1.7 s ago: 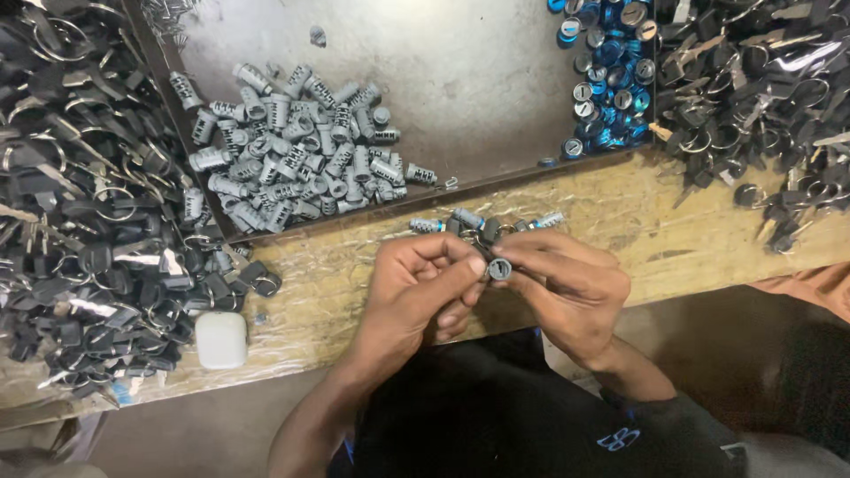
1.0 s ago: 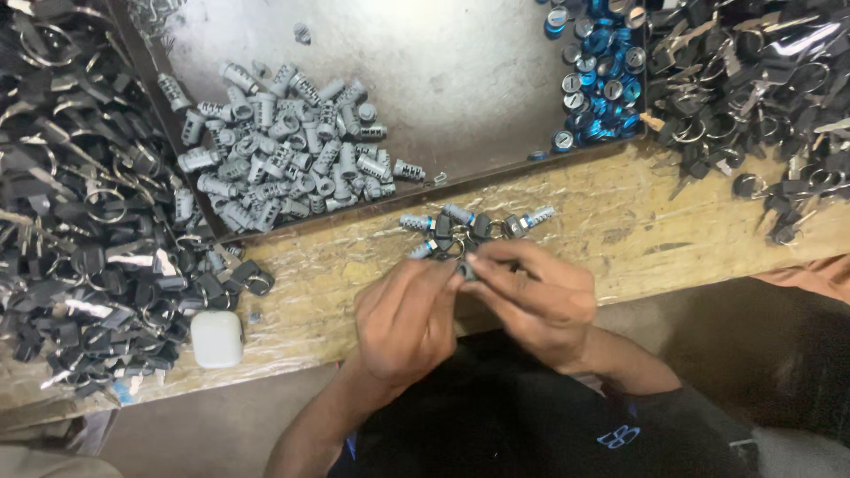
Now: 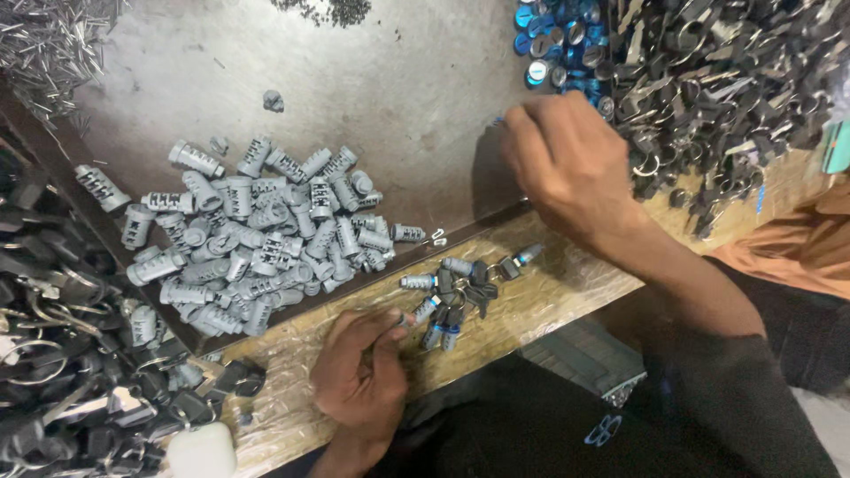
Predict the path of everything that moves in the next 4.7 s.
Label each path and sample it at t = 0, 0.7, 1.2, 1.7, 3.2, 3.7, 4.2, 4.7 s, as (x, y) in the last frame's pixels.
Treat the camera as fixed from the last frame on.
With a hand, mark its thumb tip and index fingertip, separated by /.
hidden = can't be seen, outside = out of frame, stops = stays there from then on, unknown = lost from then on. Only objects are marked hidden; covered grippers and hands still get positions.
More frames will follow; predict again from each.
grey lock cylinder: (402, 320) (437, 339) (477, 384) (422, 357) hidden (415, 303) stops
blue metal lock cap: (501, 121) (491, 262) (473, 361) (418, 348) hidden hidden hidden hidden
left hand: (385, 323)/(392, 310) (418, 326)/(418, 320) (455, 354)/(451, 336) (407, 349)/(404, 335) (434, 297)/(435, 280) (415, 311)/(425, 300) (392, 298)/(391, 289) (401, 302)/(400, 302)
right hand: (517, 138)/(524, 120) (507, 256)/(494, 243) (463, 389)/(461, 344) (487, 303)/(448, 311) (502, 38)/(504, 29) (457, 297)/(447, 286) (453, 92)/(433, 78) (451, 74)/(426, 53)

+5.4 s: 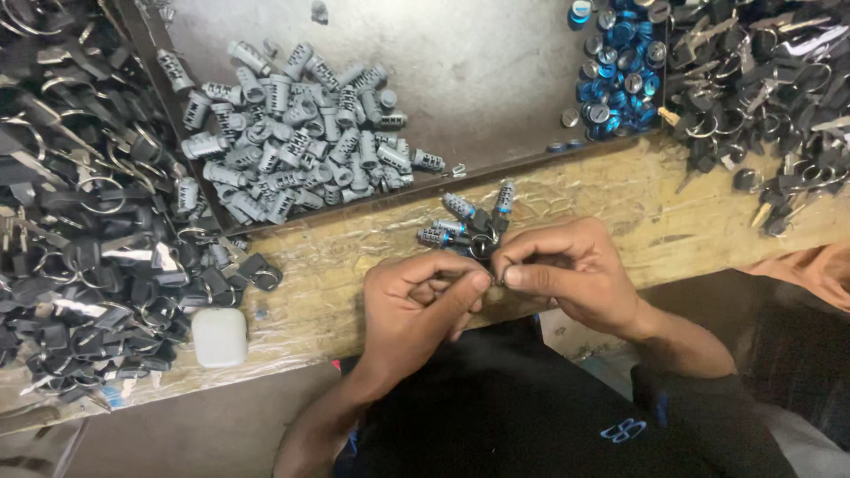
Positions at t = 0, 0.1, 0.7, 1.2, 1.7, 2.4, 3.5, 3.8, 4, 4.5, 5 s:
grey lock cylinder: (429, 161) (429, 161) (429, 161) (429, 161) (429, 161) (429, 161) (478, 219) (494, 264) (488, 269) (477, 269) (414, 262)
left hand: (480, 281)/(485, 278) (484, 283)/(489, 283) (480, 272)/(473, 272) (445, 262)/(444, 260) (443, 250)/(446, 251) (451, 273)/(461, 266) (457, 263)/(469, 269) (478, 259)/(488, 268) (474, 264)/(476, 269) (469, 261)/(462, 258) (409, 265)/(406, 259)
right hand: (515, 278)/(504, 275) (519, 278)/(506, 273) (499, 266)/(497, 255) outside (496, 100)/(502, 90) (476, 275)/(478, 273) (508, 226)/(494, 194) (511, 266)/(512, 239) (499, 270)/(499, 245) (490, 272)/(491, 246) (570, 131)/(577, 110)

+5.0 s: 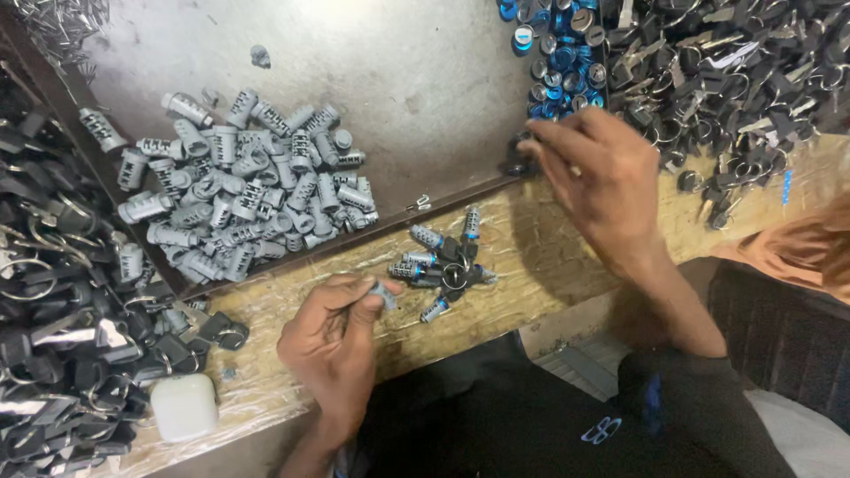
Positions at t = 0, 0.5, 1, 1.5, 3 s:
grey lock cylinder: (382, 295) (384, 293) (440, 326) (466, 378) (413, 329)
bunch of keys with lock cylinders: (449, 270) (449, 270) (449, 270) (449, 270) (460, 341)
blue metal lock cap: (523, 141) (462, 132) (458, 299) hidden (427, 329)
left hand: (379, 294)/(374, 289) (383, 296)/(379, 289) (430, 323)/(431, 316) (469, 359)/(473, 347) (419, 314)/(417, 297)
right hand: (521, 147)/(526, 128) (491, 160)/(484, 126) (476, 298)/(473, 283) (463, 367)/(474, 346) (476, 314)/(462, 300)

